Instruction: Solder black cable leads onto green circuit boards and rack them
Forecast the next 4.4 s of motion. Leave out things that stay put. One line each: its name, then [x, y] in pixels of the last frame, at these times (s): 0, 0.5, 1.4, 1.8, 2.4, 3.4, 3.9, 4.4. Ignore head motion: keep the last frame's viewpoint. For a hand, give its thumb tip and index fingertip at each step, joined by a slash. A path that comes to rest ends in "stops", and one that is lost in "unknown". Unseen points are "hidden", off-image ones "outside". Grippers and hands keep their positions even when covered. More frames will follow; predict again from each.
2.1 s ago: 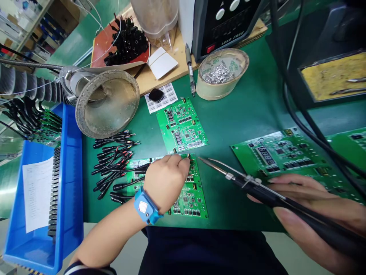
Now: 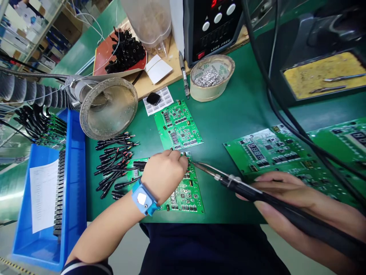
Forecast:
black soldering iron: [272, 203] [268, 205] [276, 201] [290, 214] [290, 237] [281, 237] [277, 236] [276, 236]
black cable lead with red wire: [142, 163] [141, 161] [142, 163] [158, 161] stops
left hand: [177, 165]/[182, 161] [180, 161]/[181, 158] [181, 162]/[180, 161] [184, 173]/[182, 161] [186, 190]/[190, 179] [190, 195]/[190, 191] [189, 194]/[190, 192] [189, 192]/[189, 192]
right hand: [255, 200]/[260, 203] [246, 198]/[253, 204] [265, 201]/[277, 200] [287, 220]/[306, 223] [293, 237]/[307, 245] [281, 235]/[280, 240] [277, 233]/[265, 243] unknown

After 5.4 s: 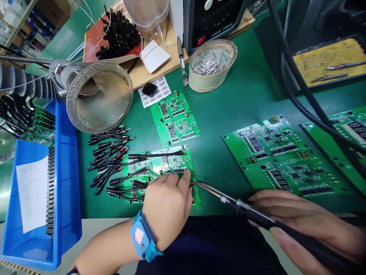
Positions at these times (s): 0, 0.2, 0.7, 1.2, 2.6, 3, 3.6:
black soldering iron: [271, 225] [269, 225] [268, 225] [273, 223] [272, 229] stops
left hand: [189, 189]/[190, 171] [190, 189]/[190, 173] [190, 186]/[190, 173] [190, 186]/[189, 174] [188, 187]/[189, 176] [188, 188]/[187, 188] [189, 188]/[187, 189]
right hand: [271, 223]/[258, 229] [270, 224]/[255, 227] [271, 222]/[265, 234] [273, 219]/[266, 232] [275, 224]/[265, 235] [278, 229]/[274, 237] [277, 229]/[264, 236]

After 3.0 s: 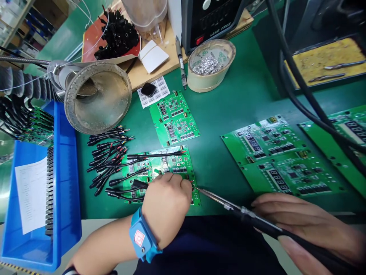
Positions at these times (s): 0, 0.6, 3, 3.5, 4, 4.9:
black soldering iron: [273, 231] [272, 230] hidden hidden [247, 167] [236, 189]
black cable lead with red wire: [159, 186] [159, 185] [179, 190] stops
black cable lead with blue wire: hidden hidden hidden hidden [158, 167] [168, 171]
black cable lead with blue wire: hidden hidden hidden hidden [165, 171] [171, 175]
left hand: [188, 188]/[186, 188] [188, 188]/[186, 189] [110, 145]/[117, 137] [106, 147]/[109, 144] [189, 171]/[190, 163] [189, 171]/[200, 160]
right hand: [277, 229]/[273, 237] [276, 228]/[263, 236] unknown

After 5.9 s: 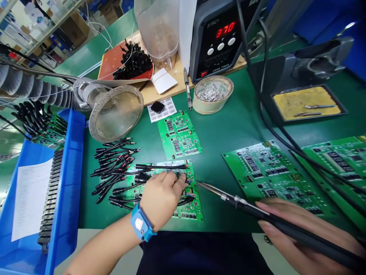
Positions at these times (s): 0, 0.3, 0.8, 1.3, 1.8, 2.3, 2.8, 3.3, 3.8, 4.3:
black soldering iron: [272, 220] [267, 219] [264, 218] [265, 227] [264, 225] [263, 228] [263, 223] [268, 223] [260, 219] [261, 220]
right hand: [264, 216]/[254, 208] [260, 214]/[249, 205] [259, 215]/[251, 202] [261, 221]/[248, 210] [258, 220]/[246, 209] [259, 222]/[246, 214] [261, 220]/[247, 208] [266, 223]/[252, 215] [258, 216]/[252, 202] [258, 218]/[245, 205]

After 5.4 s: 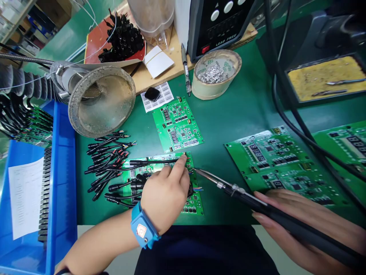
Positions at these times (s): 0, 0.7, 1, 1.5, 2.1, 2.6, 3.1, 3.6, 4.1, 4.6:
black soldering iron: [269, 212] [266, 212] [269, 215] [271, 216] [279, 219] [284, 218] [279, 204] [273, 188] [248, 200] [256, 195]
black cable lead with blue wire: [159, 175] [159, 175] [159, 174] [159, 174] [159, 175] [157, 174] [164, 169] stops
black cable lead with blue wire: [165, 187] [164, 187] [164, 186] [164, 186] [164, 187] [163, 185] [178, 179] [183, 181] [175, 187] [167, 181]
left hand: [180, 178]/[185, 170] [180, 176]/[185, 167] [179, 175]/[185, 166] [180, 175]/[185, 166] [180, 175]/[185, 166] [180, 174]/[184, 166] [208, 186]/[200, 162] [210, 181]/[211, 162] [203, 182]/[210, 173] [192, 173]/[192, 166]
right hand: [262, 206]/[251, 196] [261, 207]/[249, 199] [259, 208]/[250, 206] [257, 206]/[252, 206] [264, 212]/[256, 205] [260, 204]/[269, 195] unknown

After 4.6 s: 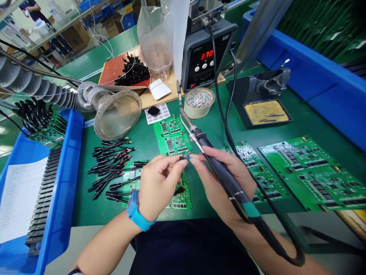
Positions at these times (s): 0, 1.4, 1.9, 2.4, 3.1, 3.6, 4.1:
black soldering iron: [222, 174] [255, 233] [255, 237] [255, 230] [253, 228] [252, 225] [252, 222]
black cable lead with blue wire: [166, 170] [161, 203] [160, 205] [160, 205] [160, 203] [161, 204] [160, 201]
left hand: [184, 163]/[184, 160] [184, 206]/[185, 199] [184, 205]/[185, 201] [182, 208]/[186, 200] [184, 203]/[186, 199] [181, 205]/[186, 197] [183, 203]/[185, 201]
right hand: [197, 165]/[203, 150] [254, 229]/[242, 219] [260, 238]/[248, 232] [261, 231]/[251, 224] [259, 229]/[247, 226] unknown

